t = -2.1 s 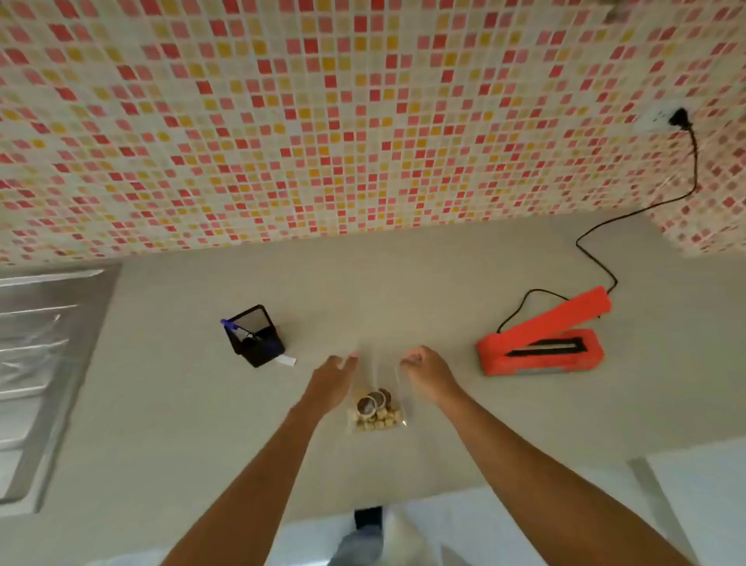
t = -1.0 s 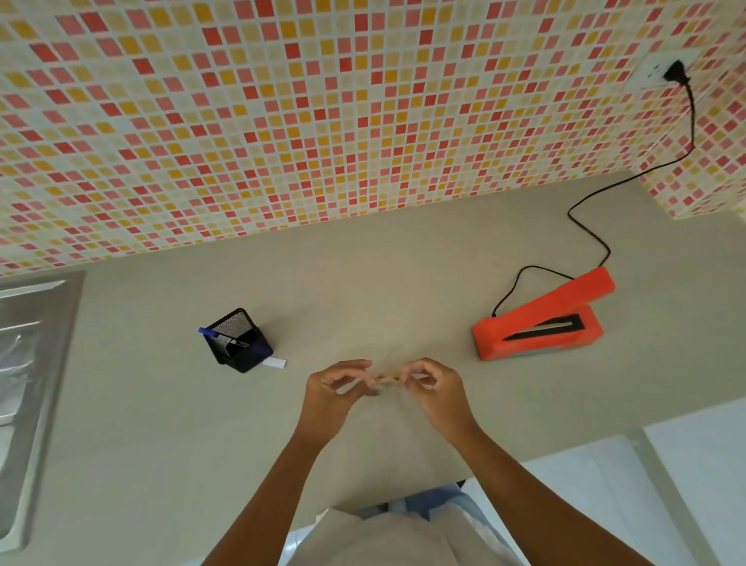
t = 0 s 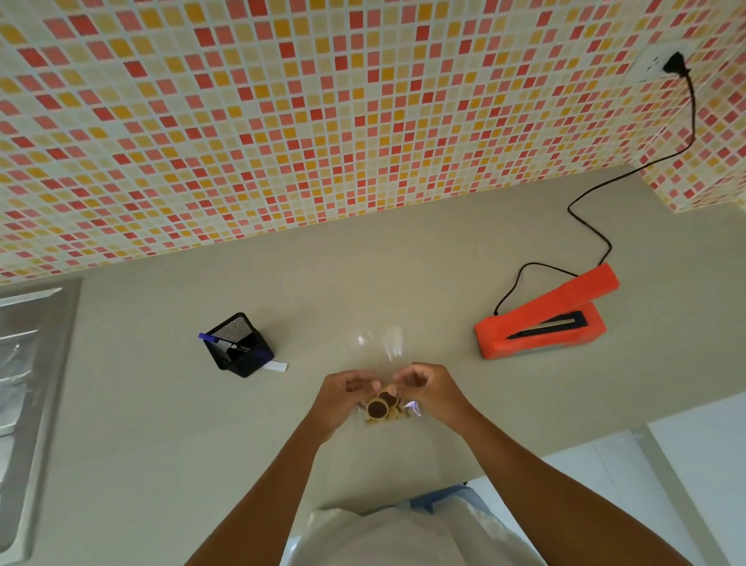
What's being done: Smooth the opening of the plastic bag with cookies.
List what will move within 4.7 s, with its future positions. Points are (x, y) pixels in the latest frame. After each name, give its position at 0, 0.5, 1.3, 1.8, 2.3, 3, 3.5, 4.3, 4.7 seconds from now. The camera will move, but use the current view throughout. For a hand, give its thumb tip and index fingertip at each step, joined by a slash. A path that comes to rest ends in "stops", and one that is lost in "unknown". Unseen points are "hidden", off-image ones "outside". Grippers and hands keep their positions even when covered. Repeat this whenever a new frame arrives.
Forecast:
left hand: (379, 386)/(380, 378) (382, 385)/(381, 385) (378, 376)/(354, 370) (379, 376)/(348, 369) (377, 377)/(345, 366) stops
right hand: (390, 391)/(395, 382) (397, 390)/(400, 394) (395, 383)/(415, 381) (393, 352)/(385, 358) (394, 320)/(379, 326) (391, 302)/(371, 319) (402, 327)/(379, 346) (413, 339)/(390, 362) (417, 330)/(392, 350)

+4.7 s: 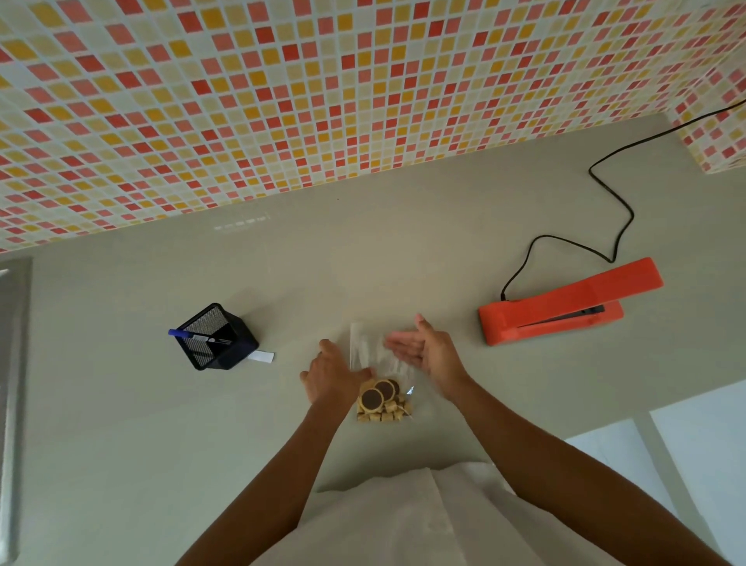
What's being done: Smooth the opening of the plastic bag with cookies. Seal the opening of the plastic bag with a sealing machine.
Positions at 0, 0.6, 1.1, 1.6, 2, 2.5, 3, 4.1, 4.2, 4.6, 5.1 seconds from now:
clear plastic bag of cookies: (382, 379) (382, 384) (379, 383) (384, 379) (378, 387) (417, 389) (520, 414) (582, 370) stops
left hand: (374, 367)/(335, 354) (373, 365)/(336, 355) (369, 367)/(341, 361) (372, 373)/(348, 360) (359, 368)/(354, 370) (398, 374)/(398, 366) (507, 387)/(506, 388) (572, 347)/(571, 357) (572, 346)/(573, 357) (562, 346)/(570, 353) (558, 340)/(562, 347)
right hand: (416, 318)/(389, 339) (367, 301)/(343, 341) (393, 297)/(372, 316) (415, 370)/(418, 367) (394, 377)/(404, 385) (437, 381)/(435, 382) (553, 400)/(549, 402) (594, 343)/(592, 355) (596, 341)/(592, 353) (594, 336)/(594, 348) (595, 334)/(595, 348)

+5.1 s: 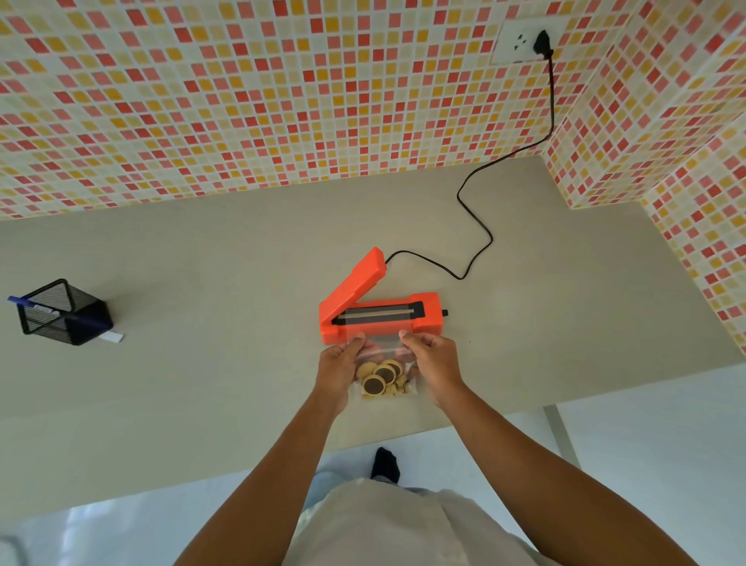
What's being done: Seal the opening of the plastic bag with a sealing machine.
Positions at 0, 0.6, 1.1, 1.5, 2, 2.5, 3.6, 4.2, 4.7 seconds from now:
right hand: (401, 333)/(399, 347) (420, 314)/(421, 327) (365, 244)/(380, 248) (387, 260)/(398, 262) (413, 270)/(423, 272) (421, 282)/(430, 282) (425, 297)/(436, 307) stops

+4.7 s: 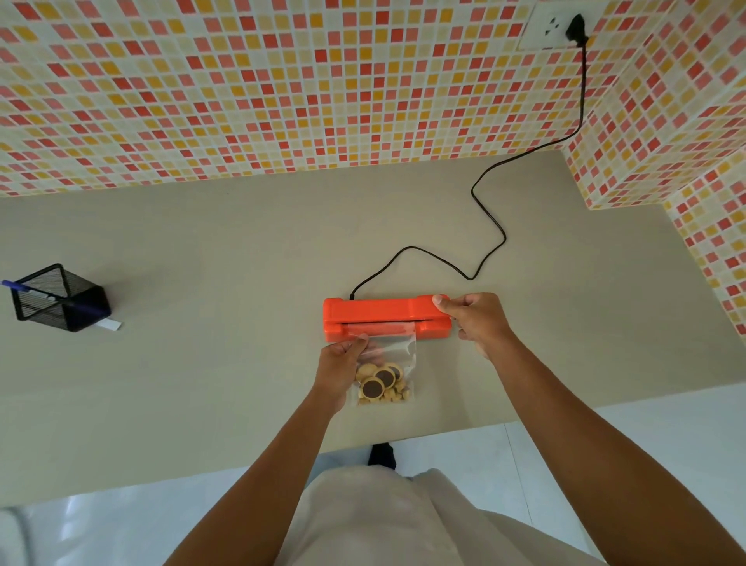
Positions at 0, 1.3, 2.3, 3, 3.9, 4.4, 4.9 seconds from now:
clear plastic bag of cookies: (385, 366) (382, 364) (385, 359) (366, 373) (162, 359) (177, 332) (195, 319)
left hand: (366, 337)/(377, 346) (364, 335)/(374, 345) (364, 326)/(376, 335) (348, 358)/(358, 362) (138, 343)/(156, 343) (158, 311)/(158, 316) (173, 308)/(175, 309)
right hand: (433, 298)/(447, 312) (437, 340)/(440, 365) (412, 335)/(409, 337) (394, 371)/(392, 369) (192, 364)/(187, 359) (202, 330)/(205, 330) (219, 317)/(222, 317)

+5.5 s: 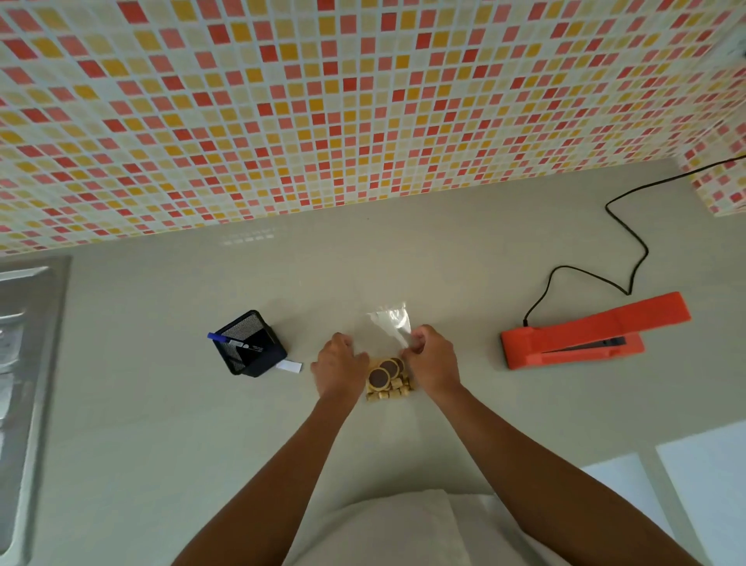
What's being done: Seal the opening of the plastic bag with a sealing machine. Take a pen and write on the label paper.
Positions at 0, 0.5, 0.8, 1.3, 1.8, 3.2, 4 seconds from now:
blue marker pen: (235, 342) (235, 342) (224, 338) (244, 336) (257, 325) (330, 344) (361, 360)
small blue pen cap: (217, 337) (217, 337) (214, 337) (219, 330) (218, 353) (222, 391) (49, 395)
left hand: (362, 354)/(354, 349) (359, 368)/(349, 367) (249, 359)/(252, 355) (214, 340)/(216, 337) (191, 374)/(197, 367) (210, 406)/(217, 394) (291, 380)/(293, 371)
right hand: (405, 353)/(409, 342) (383, 363)/(386, 352) (346, 367)/(346, 367) (263, 366)/(268, 372) (229, 344)/(227, 353) (309, 364)/(299, 380) (349, 338)/(331, 364)

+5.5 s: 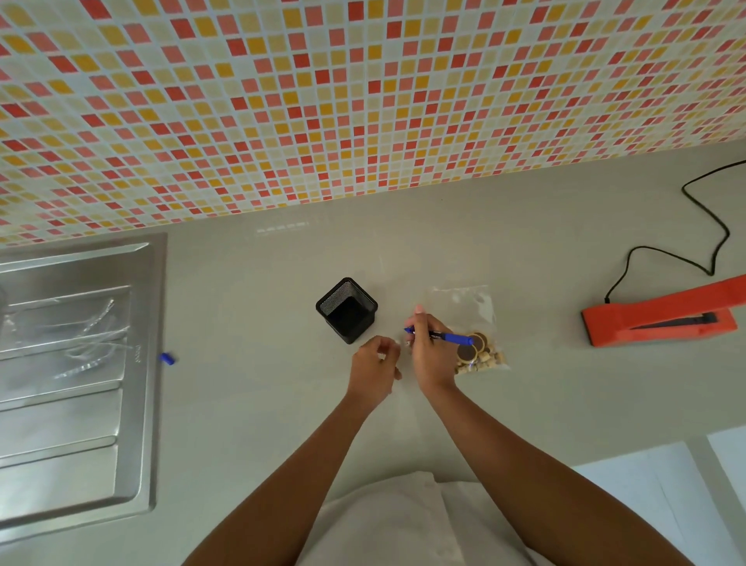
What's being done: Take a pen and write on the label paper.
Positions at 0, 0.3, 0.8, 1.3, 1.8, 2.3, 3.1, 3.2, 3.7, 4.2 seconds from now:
blue marker pen: (441, 335) (425, 333) (409, 331) (404, 334) (402, 335) (403, 338) (403, 339) (404, 339) (402, 338) (411, 340)
left hand: (393, 346)/(398, 351) (382, 353)/(393, 359) (371, 351)/(372, 365) (375, 347)/(368, 356) stops
right hand: (419, 310)/(405, 330) (406, 310)/(394, 335) (387, 316)/(385, 346) (381, 331)/(392, 351) (381, 328)/(391, 350) (384, 329)/(394, 351) (383, 330)/(392, 354) (383, 330)/(391, 354) (382, 332)/(392, 357) (392, 332)/(399, 355)

